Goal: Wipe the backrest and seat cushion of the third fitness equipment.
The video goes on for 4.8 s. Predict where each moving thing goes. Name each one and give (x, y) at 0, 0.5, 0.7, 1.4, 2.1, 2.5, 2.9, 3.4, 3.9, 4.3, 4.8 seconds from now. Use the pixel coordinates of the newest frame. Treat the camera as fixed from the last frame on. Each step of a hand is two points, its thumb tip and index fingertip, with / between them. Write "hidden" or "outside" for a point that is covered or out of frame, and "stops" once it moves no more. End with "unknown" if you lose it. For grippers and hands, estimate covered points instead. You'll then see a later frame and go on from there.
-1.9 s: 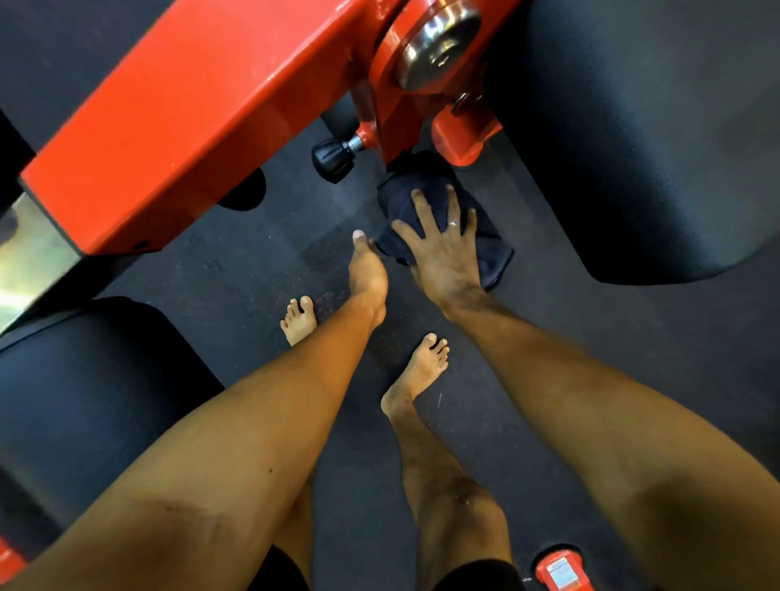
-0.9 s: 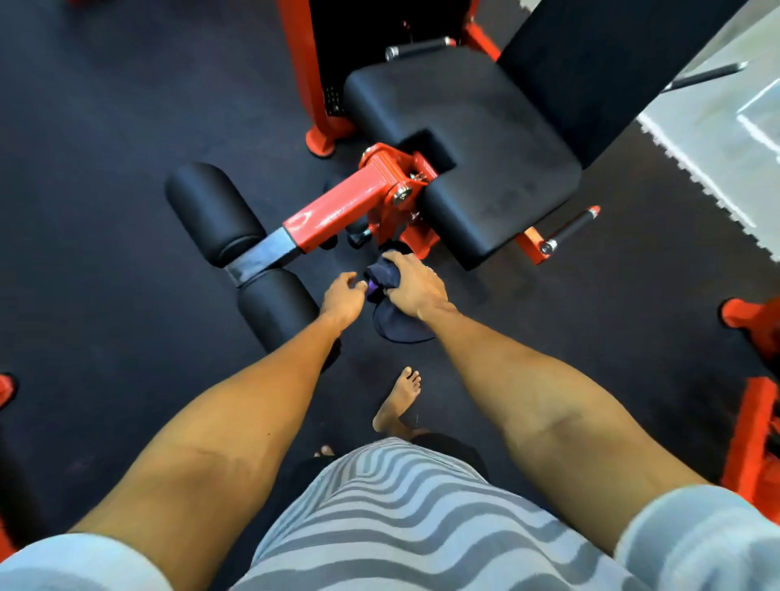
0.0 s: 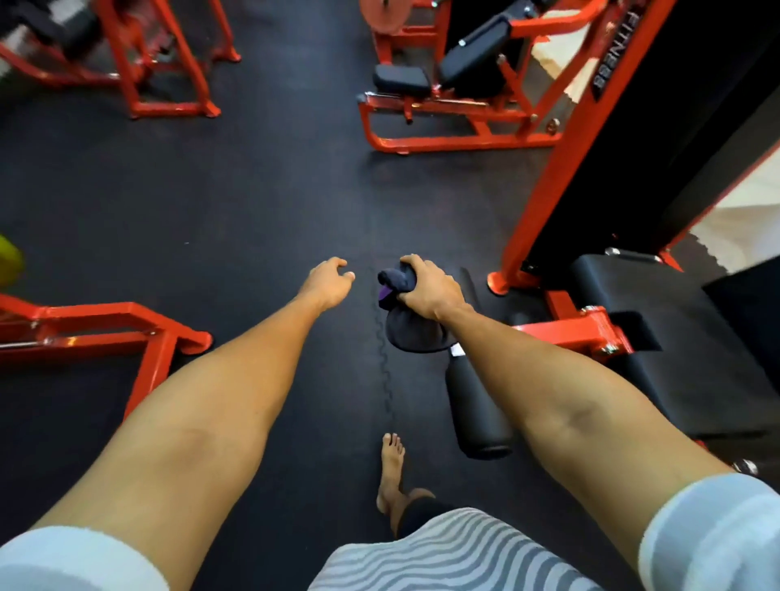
navy and purple cleaning cloth: (412, 311) (343, 182) (331, 135) (325, 38) (323, 8) outside outside outside outside outside outside
left hand: (348, 270)/(342, 260) (282, 158)/(276, 155) (268, 108)/(261, 107) (279, 11)/(277, 12) outside outside outside outside outside outside outside
right hand: (397, 293)/(401, 263) (330, 167)/(329, 144) (317, 122)/(316, 100) (314, 22)/(318, 7) outside outside outside outside outside outside outside

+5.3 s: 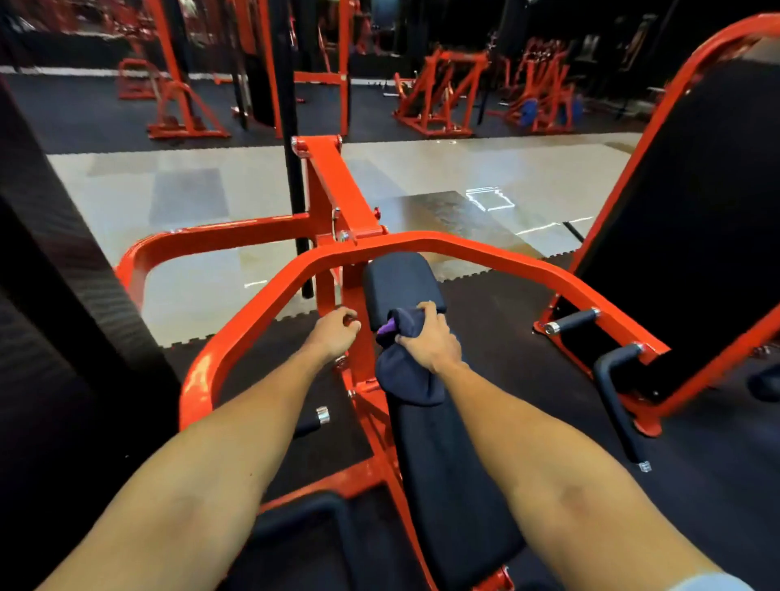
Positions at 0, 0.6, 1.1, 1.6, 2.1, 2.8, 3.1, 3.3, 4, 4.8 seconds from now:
navy and purple cleaning cloth: (406, 357) (385, 294) (388, 288) (387, 282) (389, 278) (417, 291) (413, 280) (417, 307) (410, 274) (427, 301)
left hand: (356, 325)/(355, 318) (362, 281)/(364, 273) (362, 267)/(371, 266) (362, 268)/(370, 266) (366, 271)/(373, 264) (384, 254)/(391, 252) stops
right hand: (396, 338)/(415, 312) (367, 312)/(391, 283) (370, 306)/(390, 282) (370, 277)/(380, 256) (377, 258)/(388, 253) (427, 269)/(440, 280) (404, 268)/(421, 260) (410, 297)/(425, 283) (410, 246)/(421, 256) (436, 279)/(453, 289)

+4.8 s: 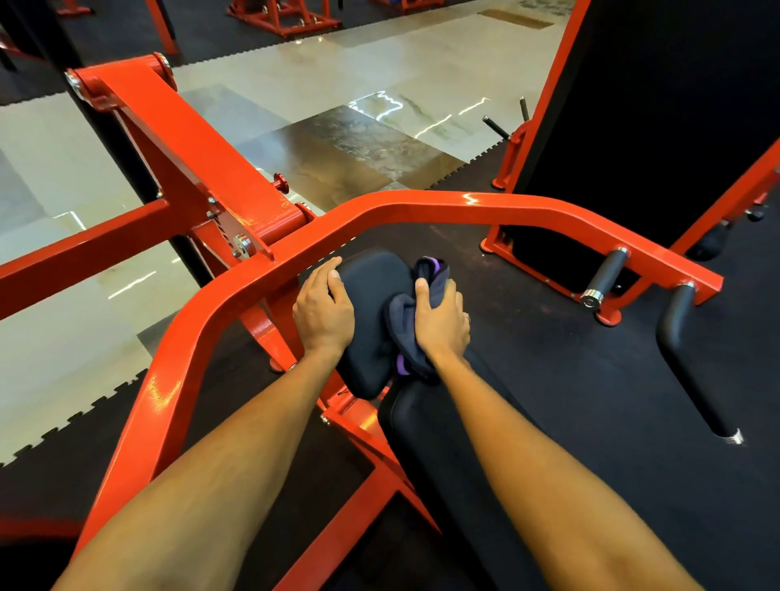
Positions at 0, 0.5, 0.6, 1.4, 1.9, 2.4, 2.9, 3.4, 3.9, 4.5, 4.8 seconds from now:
navy and purple cleaning cloth: (417, 317) (396, 329) (411, 320) (416, 321) (438, 334) (433, 403) (443, 385) (457, 382) (456, 379) (457, 381) (435, 421)
left hand: (329, 272)/(338, 260) (330, 273)/(338, 260) (331, 273)/(338, 261) (358, 299)/(354, 257) (372, 323)/(373, 282) (402, 336)/(417, 299) stops
right hand: (424, 283)/(446, 283) (395, 305)/(425, 299) (420, 291)/(446, 291) (410, 301)/(437, 298) (458, 313)/(464, 296) (408, 403)/(416, 376) (421, 364)/(438, 348) (445, 354)/(458, 334) (436, 351)/(459, 340) (435, 370)/(460, 348) (423, 425)/(440, 391)

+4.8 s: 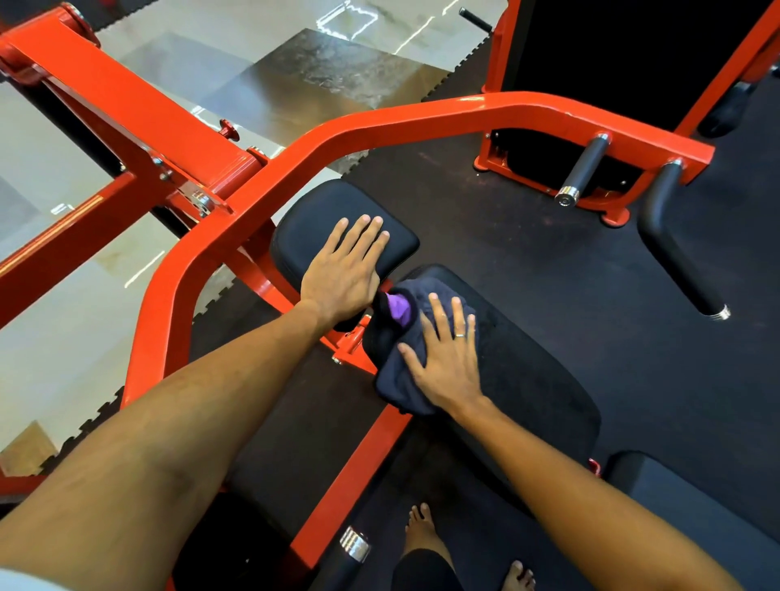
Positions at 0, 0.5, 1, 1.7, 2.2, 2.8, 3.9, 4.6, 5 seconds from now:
navy and purple cleaning cloth: (417, 341) (405, 319) (416, 319) (434, 305) (464, 322) (497, 330) (510, 372) (521, 394) (471, 383)
left hand: (371, 265)/(377, 230) (379, 260)/(377, 228) (370, 264)/(376, 229) (371, 266)/(378, 230) (419, 319)/(427, 288) (436, 313)/(440, 276) stops
right hand: (404, 346)/(420, 313) (363, 348)/(398, 305) (373, 327)/(418, 303) (410, 298)/(438, 283) (438, 326)/(473, 311) (486, 299)/(498, 314) (487, 373)/(506, 364) (496, 383)/(521, 381) (450, 400)/(465, 371)

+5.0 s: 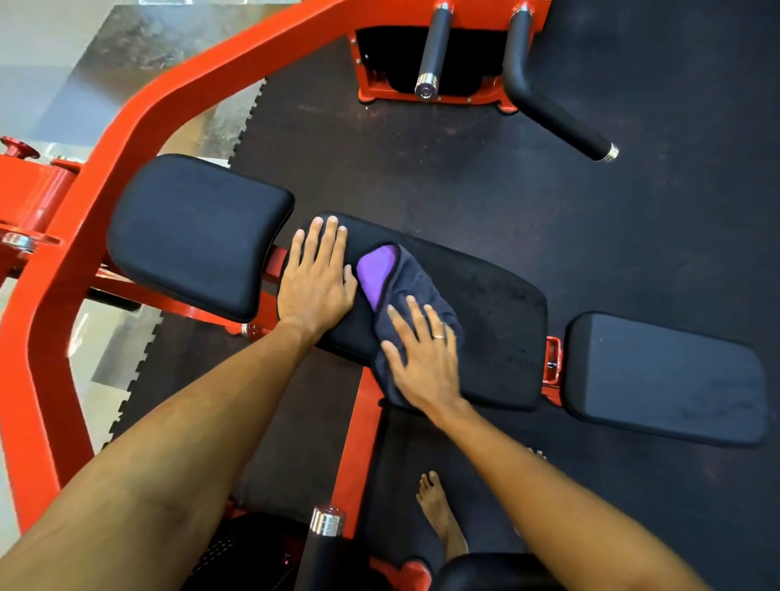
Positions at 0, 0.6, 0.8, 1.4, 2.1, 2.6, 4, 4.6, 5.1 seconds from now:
navy and purple cleaning cloth: (406, 317) (409, 326) (461, 340) (451, 343) (468, 325) (477, 312) (504, 287) (512, 305) (509, 317)
left hand: (343, 268)/(333, 228) (342, 269)/(341, 233) (379, 294)/(383, 259) (382, 296)/(387, 259) (382, 295)/(386, 258) (387, 289)/(385, 258) (416, 265)/(410, 233) (412, 270)/(407, 238) (463, 297)/(467, 265)
right hand: (391, 341)/(396, 308) (389, 356)/(396, 317) (440, 359)/(455, 331) (424, 410)/(449, 351) (440, 333)/(459, 305) (454, 327)/(469, 302) (484, 252)/(499, 261) (481, 308)/(500, 289) (480, 324)/(495, 301)

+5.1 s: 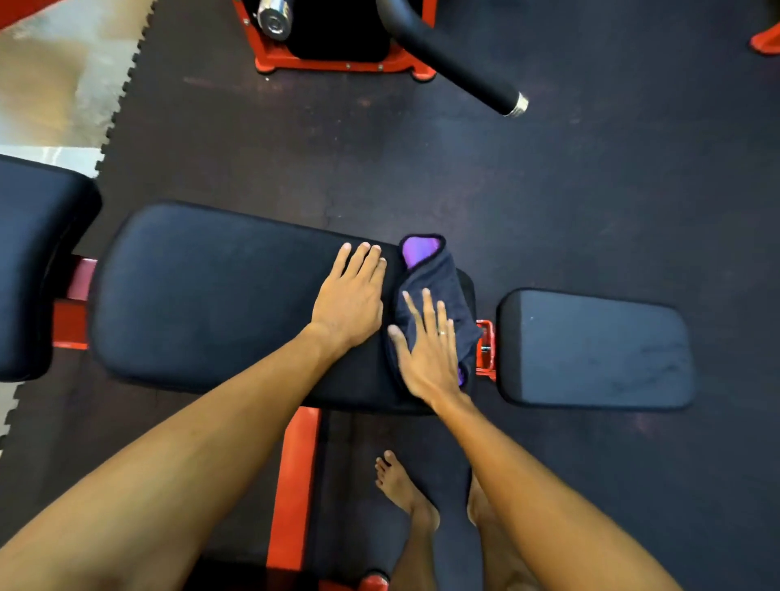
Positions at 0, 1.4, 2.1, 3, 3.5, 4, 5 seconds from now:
navy and purple cleaning cloth: (433, 311) (475, 348) (482, 366) (479, 352) (482, 308) (485, 315) (467, 282)
left hand: (375, 294)/(377, 253) (398, 345)/(400, 306) (401, 349)/(403, 310) (413, 324)/(417, 287) (423, 294)/(426, 256) (424, 291)/(425, 256) (425, 286)/(424, 253)
right hand: (399, 324)/(416, 293) (447, 345)/(467, 330) (479, 365)/(484, 370) (436, 353)/(454, 333) (455, 292)/(473, 281) (469, 287)/(479, 286) (439, 268)/(446, 258)

